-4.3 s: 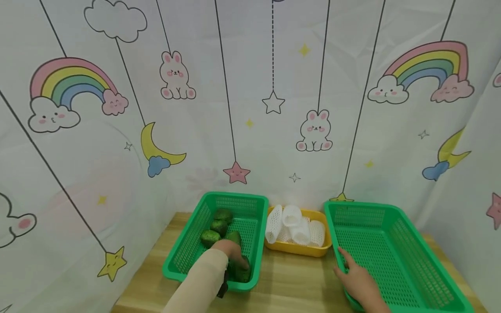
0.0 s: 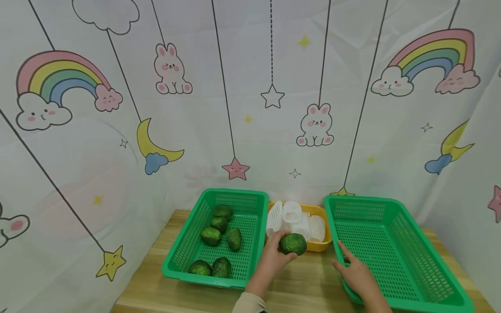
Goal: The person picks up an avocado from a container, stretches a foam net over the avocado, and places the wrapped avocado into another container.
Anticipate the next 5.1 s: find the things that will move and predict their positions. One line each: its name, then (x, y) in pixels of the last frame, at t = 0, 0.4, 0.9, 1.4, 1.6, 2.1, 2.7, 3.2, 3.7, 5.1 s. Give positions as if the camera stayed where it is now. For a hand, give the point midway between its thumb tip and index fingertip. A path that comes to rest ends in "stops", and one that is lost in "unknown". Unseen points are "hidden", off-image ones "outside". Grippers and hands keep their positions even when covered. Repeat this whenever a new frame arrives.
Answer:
green avocado: (293, 244) (298, 256) (296, 266) (298, 273) stops
white foam net: (302, 226) (302, 226) (302, 226) (302, 226) (302, 226) (302, 226) (302, 226) (304, 224) (315, 222) (274, 242)
left hand: (289, 241) (294, 253) (292, 263) (292, 267) (291, 267) (288, 268) (280, 276) (279, 276) (285, 277) (274, 244)

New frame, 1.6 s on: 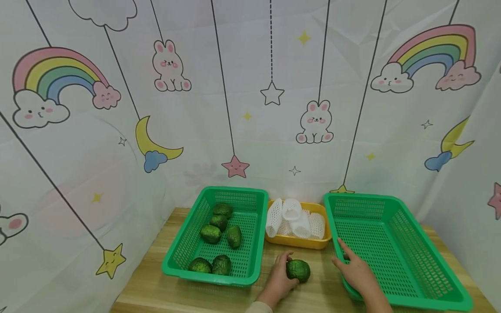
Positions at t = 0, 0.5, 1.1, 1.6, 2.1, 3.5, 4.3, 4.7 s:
green avocado: (297, 270) (297, 271) (297, 271) (297, 271) (297, 271) (297, 271) (293, 271) (302, 240)
white foam net: (301, 224) (301, 224) (301, 224) (304, 222) (315, 220) (274, 240) stops
left hand: (291, 264) (287, 266) (280, 273) (279, 273) (284, 274) (273, 241) stops
right hand: (328, 244) (328, 243) (300, 225) (310, 213) (322, 207) (292, 253) (286, 268) (293, 234)

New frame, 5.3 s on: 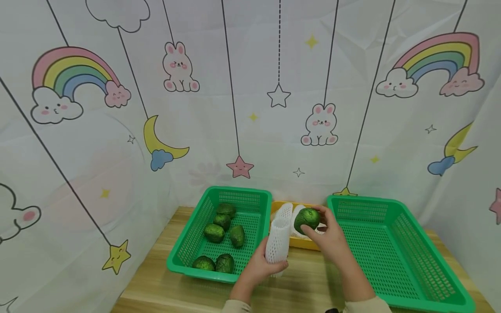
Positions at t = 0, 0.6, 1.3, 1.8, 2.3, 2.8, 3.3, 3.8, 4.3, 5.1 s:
green avocado: (307, 221) (304, 216) (300, 220) (298, 223) (290, 229) (286, 232) (283, 242) (282, 244) stops
right hand: (301, 214) (299, 210) (292, 213) (294, 211) (286, 221) (287, 223) (285, 228) (280, 237) stops

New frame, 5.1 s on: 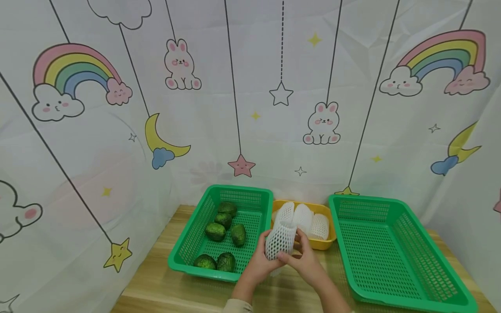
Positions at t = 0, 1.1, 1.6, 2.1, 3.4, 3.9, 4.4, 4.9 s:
green avocado: (279, 243) (347, 205) (347, 218) (347, 229) stops
dark green avocado: (226, 263) (226, 263) (226, 263) (226, 263) (226, 263) (226, 263) (226, 263) (231, 245)
white foam net: (279, 243) (347, 204) (347, 217) (347, 229) stops
right hand: (281, 236) (345, 196) unknown

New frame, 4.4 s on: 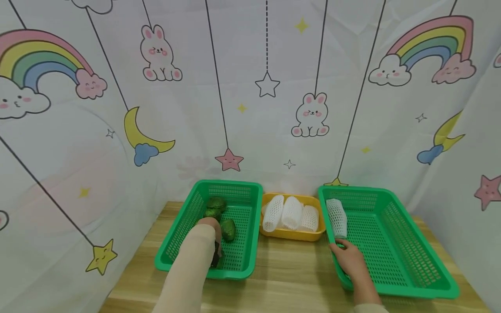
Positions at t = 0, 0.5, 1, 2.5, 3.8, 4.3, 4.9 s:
dark green avocado: (217, 256) (220, 243) (221, 218) (284, 232) (295, 262) (295, 263) (295, 267)
right hand: (328, 239) (327, 239) (327, 239) (327, 241) (327, 240) (327, 239) (305, 218)

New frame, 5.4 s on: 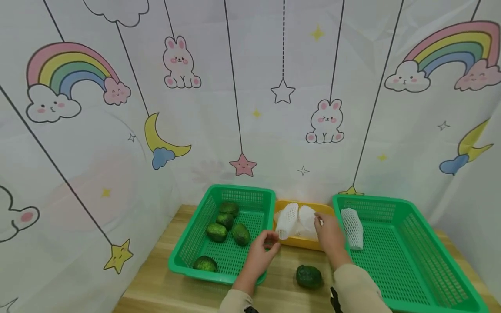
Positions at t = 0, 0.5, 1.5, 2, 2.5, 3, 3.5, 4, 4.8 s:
dark green avocado: (308, 276) (308, 276) (308, 276) (308, 276) (308, 276) (308, 276) (308, 276) (308, 276) (310, 250)
white foam net: (287, 220) (284, 239) (280, 226) (275, 223) (275, 230) (279, 230) (275, 234) (273, 230) (279, 230)
white foam net: (307, 220) (300, 238) (293, 252) (300, 231) (310, 218) (306, 223) (303, 225) (306, 214) (306, 214)
left hand: (275, 237) (284, 238) (271, 233) (270, 231) (271, 241) (271, 228) (270, 226) (269, 225) (276, 232)
right hand: (309, 214) (299, 224) (291, 238) (303, 226) (315, 216) (302, 246) (303, 236) (305, 251) (306, 244)

